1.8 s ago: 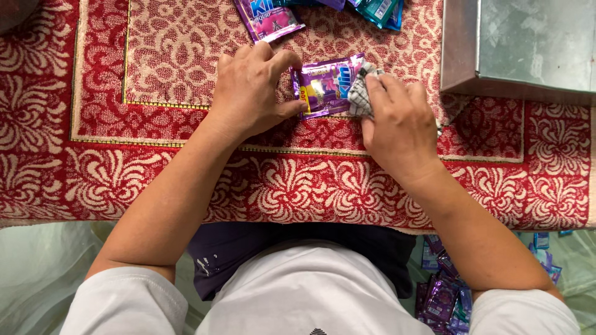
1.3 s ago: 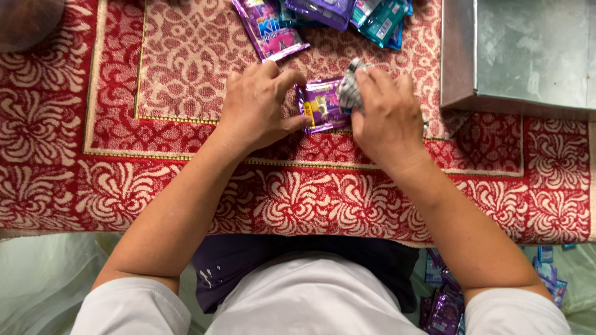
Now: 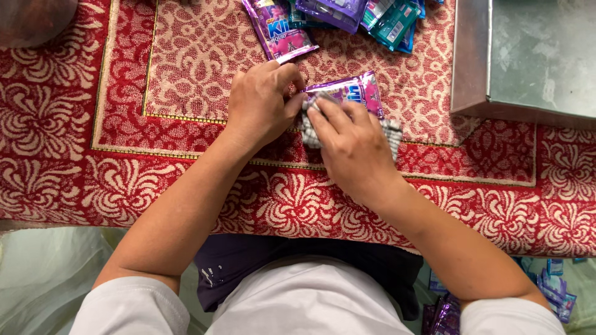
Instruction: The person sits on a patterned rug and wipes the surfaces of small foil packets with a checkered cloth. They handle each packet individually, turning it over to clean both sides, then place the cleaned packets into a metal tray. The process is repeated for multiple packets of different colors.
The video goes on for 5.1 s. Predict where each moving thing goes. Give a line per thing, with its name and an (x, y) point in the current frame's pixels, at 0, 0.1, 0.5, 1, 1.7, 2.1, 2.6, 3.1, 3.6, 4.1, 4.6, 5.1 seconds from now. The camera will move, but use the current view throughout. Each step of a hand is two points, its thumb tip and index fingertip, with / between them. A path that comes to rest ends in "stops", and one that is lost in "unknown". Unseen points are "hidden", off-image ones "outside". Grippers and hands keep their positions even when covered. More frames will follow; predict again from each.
checkered cloth: (317, 128) (328, 133) (326, 133) (341, 83) (390, 136) (396, 138) (415, 90) (401, 96) (322, 119) (315, 116) (327, 124) (347, 120)
purple So Klin foil packet: (343, 96) (342, 99) (345, 94) (328, 104) (339, 94) (340, 94) (342, 83) (350, 113) (362, 94) (357, 92) (346, 94) (346, 98)
left hand: (303, 94)/(292, 89) (302, 94)/(289, 89) (304, 96)/(290, 93) (303, 100)/(290, 92) (311, 108)/(294, 87) (312, 107)/(296, 88) (312, 85)/(301, 87) (328, 142)/(323, 102) (301, 128)/(314, 80) (283, 105)/(305, 80) (291, 101)/(309, 90) (293, 108)/(309, 100)
right hand: (330, 137)/(319, 108) (344, 137)/(334, 108) (343, 144)/(335, 112) (349, 109)/(344, 73) (341, 130)/(331, 99) (343, 131)/(331, 104) (417, 78)/(410, 69) (394, 107)/(396, 77) (333, 134)/(316, 102) (325, 136)/(314, 101) (342, 143)/(335, 99) (357, 145)/(351, 107)

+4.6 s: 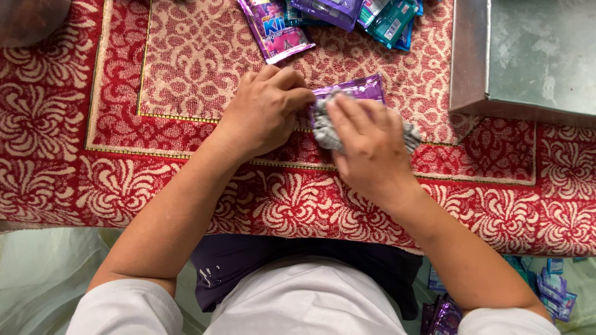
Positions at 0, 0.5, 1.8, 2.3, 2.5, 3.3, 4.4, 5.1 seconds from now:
checkered cloth: (328, 126) (348, 122) (368, 81) (338, 110) (349, 95) (410, 126) (416, 103) (414, 88)
purple So Klin foil packet: (348, 95) (347, 99) (346, 108) (358, 88) (333, 113) (348, 90) (355, 111) (338, 114)
left hand: (292, 102)/(310, 91) (294, 110)/(310, 101) (296, 141)/(323, 120) (295, 142)/(320, 130) (295, 141)/(323, 129) (291, 144)/(320, 130) (335, 127)/(315, 99) (313, 159)/(311, 142)
right hand: (343, 145)/(337, 101) (359, 147)/(353, 108) (382, 102)/(378, 65) (343, 129)/(344, 91) (344, 114)/(350, 78) (337, 121)/(341, 93) (416, 110)/(429, 93) (402, 103)/(421, 83)

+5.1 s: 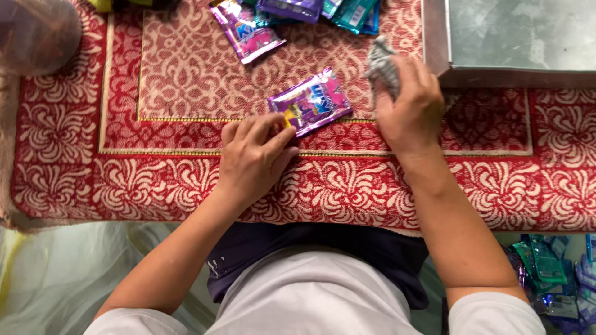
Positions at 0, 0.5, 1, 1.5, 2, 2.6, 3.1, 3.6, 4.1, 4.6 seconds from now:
checkered cloth: (382, 67) (320, 102) (313, 76) (380, 88) (417, 114) (371, 132) stops
purple So Klin foil packet: (310, 103) (300, 99) (297, 100) (298, 98) (312, 95) (392, 10) outside outside outside outside
left hand: (294, 149)/(289, 134) (291, 133)/(267, 85) (290, 132)/(272, 88) (289, 129)/(276, 94) (295, 118)/(281, 93) outside outside outside outside (401, 17)/outside
right hand: (374, 83)/(388, 61) (311, 126)/(313, 89) (304, 91)/(305, 65) (303, 88)/(306, 60) (343, 112)/(361, 78) (404, 32)/(407, 16) outside outside outside outside

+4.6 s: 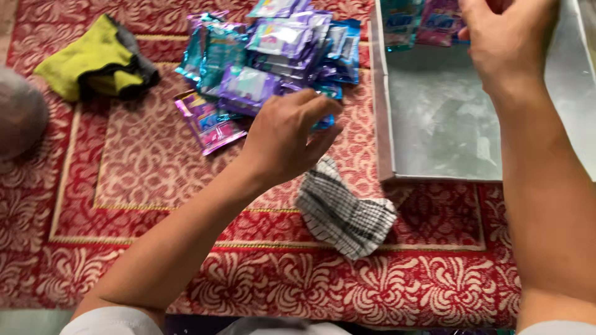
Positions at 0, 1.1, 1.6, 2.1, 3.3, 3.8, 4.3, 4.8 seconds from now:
checkered cloth: (343, 212) (343, 212) (343, 212) (343, 212) (343, 212) (337, 195) (334, 189) (338, 193)
blue Proclin foil packet: (325, 121) (325, 121) (325, 121) (326, 124) (289, 142) stops
left hand: (339, 132)/(336, 117) (256, 156)/(256, 147) (253, 151)/(254, 145) (254, 155)/(254, 147) (279, 172)/(286, 149) (282, 179)/(287, 151) (298, 197)/(299, 154) (299, 206)/(296, 160)
right hand: (462, 6)/(462, 15) (267, 156)/(274, 146) (311, 135)/(319, 124) (321, 131)/(333, 113) (293, 166)/(305, 158) (320, 175)/(335, 137) (311, 170)/(321, 121) (309, 170)/(326, 118)

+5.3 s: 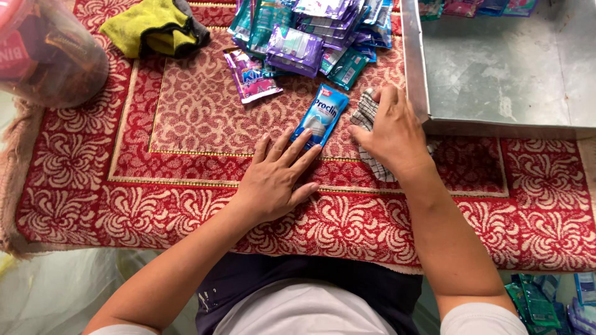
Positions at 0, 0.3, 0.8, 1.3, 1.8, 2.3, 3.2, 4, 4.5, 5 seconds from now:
checkered cloth: (370, 130) (363, 121) (363, 118) (361, 118) (363, 116) (361, 118) (362, 122) (310, 109) (308, 121) (324, 124)
blue Proclin foil packet: (319, 117) (309, 128) (309, 131) (307, 131) (308, 131) (313, 129) (311, 131) (313, 139) (311, 147) (312, 137)
left hand: (317, 185)/(317, 143) (304, 193)/(301, 152) (307, 204)/(301, 159) (308, 204)/(298, 156) (309, 204)/(299, 159) (325, 204)/(315, 158) (300, 164)/(301, 100) (301, 173)/(294, 102) (302, 174)/(295, 99) (301, 173)/(303, 104)
right hand: (347, 131)/(378, 94) (348, 136)/(369, 104) (355, 127)/(372, 103) (356, 129)/(370, 107) (357, 127)/(370, 104) (355, 127)/(365, 106) (354, 126)/(362, 106) (314, 124)/(302, 106) (314, 134)/(304, 111) (324, 140)/(317, 113)

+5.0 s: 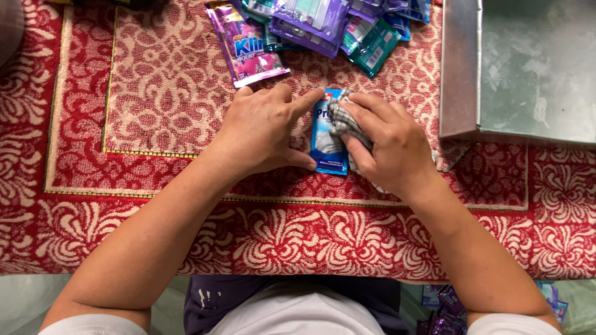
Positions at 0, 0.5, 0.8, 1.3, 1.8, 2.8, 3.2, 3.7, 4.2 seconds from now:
checkered cloth: (346, 121) (343, 116) (338, 122) (324, 126) (336, 121) (334, 187) (348, 195) (344, 136) (335, 140)
left hand: (310, 176)/(318, 87) (309, 178)/(316, 90) (318, 176)/(304, 88) (317, 178)/(296, 90) (313, 180)/(312, 91) (316, 138)/(317, 99) (322, 154)/(314, 95) (322, 173)/(316, 99) (317, 186)/(316, 98)
right hand: (345, 141)/(341, 107) (345, 137)/(341, 101) (341, 137)/(336, 103) (333, 132)/(325, 107) (341, 142)/(331, 108) (340, 200)/(320, 172) (358, 210)/(339, 180) (355, 153)/(342, 119) (344, 157)/(331, 125)

